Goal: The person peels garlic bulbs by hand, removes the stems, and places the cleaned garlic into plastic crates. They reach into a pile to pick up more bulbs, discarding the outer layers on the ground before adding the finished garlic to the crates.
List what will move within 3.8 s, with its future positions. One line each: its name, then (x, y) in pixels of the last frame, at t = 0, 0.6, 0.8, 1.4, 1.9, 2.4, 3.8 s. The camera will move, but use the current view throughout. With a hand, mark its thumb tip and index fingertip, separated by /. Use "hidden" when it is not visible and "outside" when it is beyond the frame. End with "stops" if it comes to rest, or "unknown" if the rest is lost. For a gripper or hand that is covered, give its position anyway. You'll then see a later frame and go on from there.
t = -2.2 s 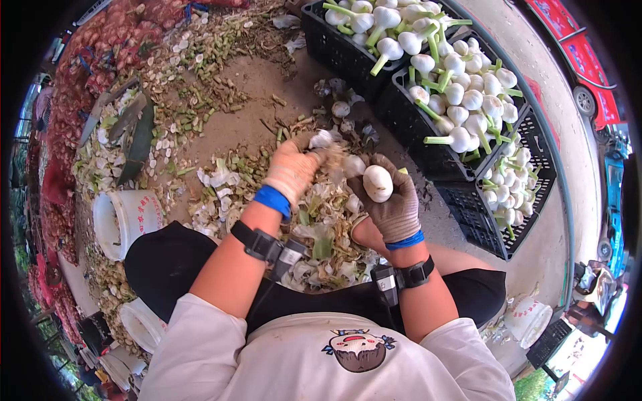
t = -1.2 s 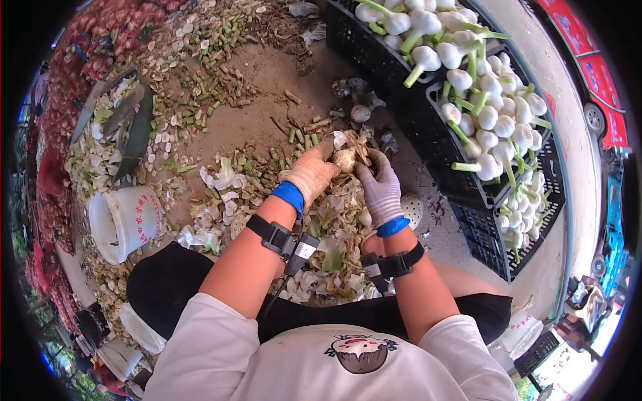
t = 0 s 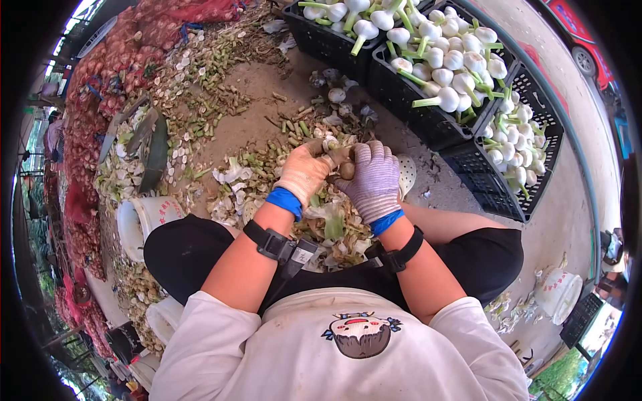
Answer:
garlic bulb with green stem: (340, 157) (343, 165) (349, 156) (362, 168) (347, 159) (357, 149) hidden
left hand: (343, 151)/(339, 147) (324, 151)/(328, 141) (328, 154)/(333, 143) (318, 148)/(318, 135) (298, 135)/(312, 128) (273, 124)/(278, 120) (326, 141)/(324, 142)
right hand: (340, 180)/(356, 151) (355, 149)/(340, 153) (364, 146)/(345, 156) (374, 140)/(345, 152) (350, 159)/(334, 143) (357, 153)/(350, 135) (327, 175)/(344, 138)

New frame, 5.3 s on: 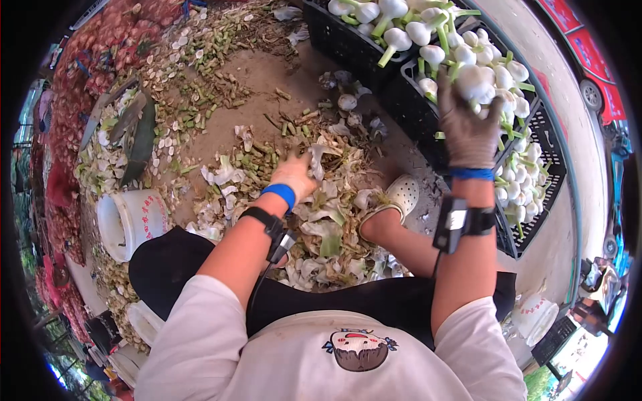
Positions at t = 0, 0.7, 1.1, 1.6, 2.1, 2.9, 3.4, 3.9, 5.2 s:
garlic bulb with green stem: hidden (317, 138) (350, 172) (352, 202) (372, 213) (380, 210) (364, 209) (360, 206) (370, 203)
left hand: (317, 183)/(311, 156) (322, 142)/(331, 156) (347, 151)/(343, 161) (348, 196)/(349, 197) (354, 226)/(356, 218) (353, 197)/(344, 180) (312, 163)/(306, 152) (348, 195)/(345, 197) (354, 199)/(342, 161)
right hand: (478, 92)/(452, 81) (331, 114)/(340, 103) (354, 189)/(362, 154) (356, 218)/(366, 194) (394, 191)/(377, 183) (398, 182)/(374, 192) (369, 219)/(363, 184) (345, 221)/(357, 188) (374, 205)/(374, 180)

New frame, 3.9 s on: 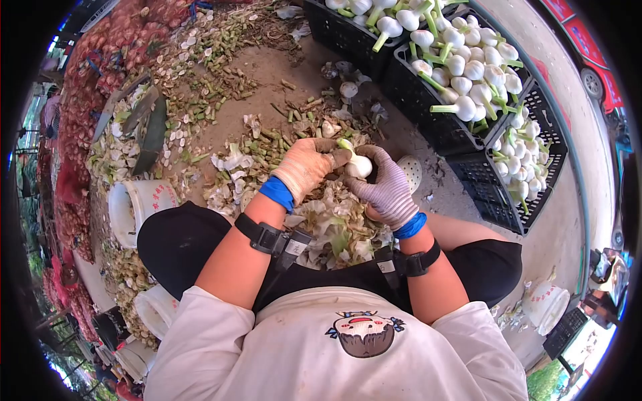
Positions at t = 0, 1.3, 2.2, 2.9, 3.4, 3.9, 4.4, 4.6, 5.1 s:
garlic bulb with green stem: (330, 128) hidden (329, 126) (357, 152) (354, 161) (373, 147) (391, 160) (381, 163) (392, 142)
left hand: (347, 155)/(345, 158) (353, 158)/(341, 128) (324, 136)/(324, 123) (364, 135)/(355, 139) (350, 155)/(343, 152) (361, 159)/(356, 145) (338, 154)/(342, 140) (351, 153)/(355, 139) (371, 187)/(373, 171)
right hand: (346, 181)/(356, 152) (370, 158)/(371, 141) (486, 130)/(465, 116) (351, 171)/(363, 135) (355, 182)/(355, 141) (386, 140)/(373, 139) (417, 133)/(389, 142) (397, 133)/(380, 141) (411, 121)/(398, 124)

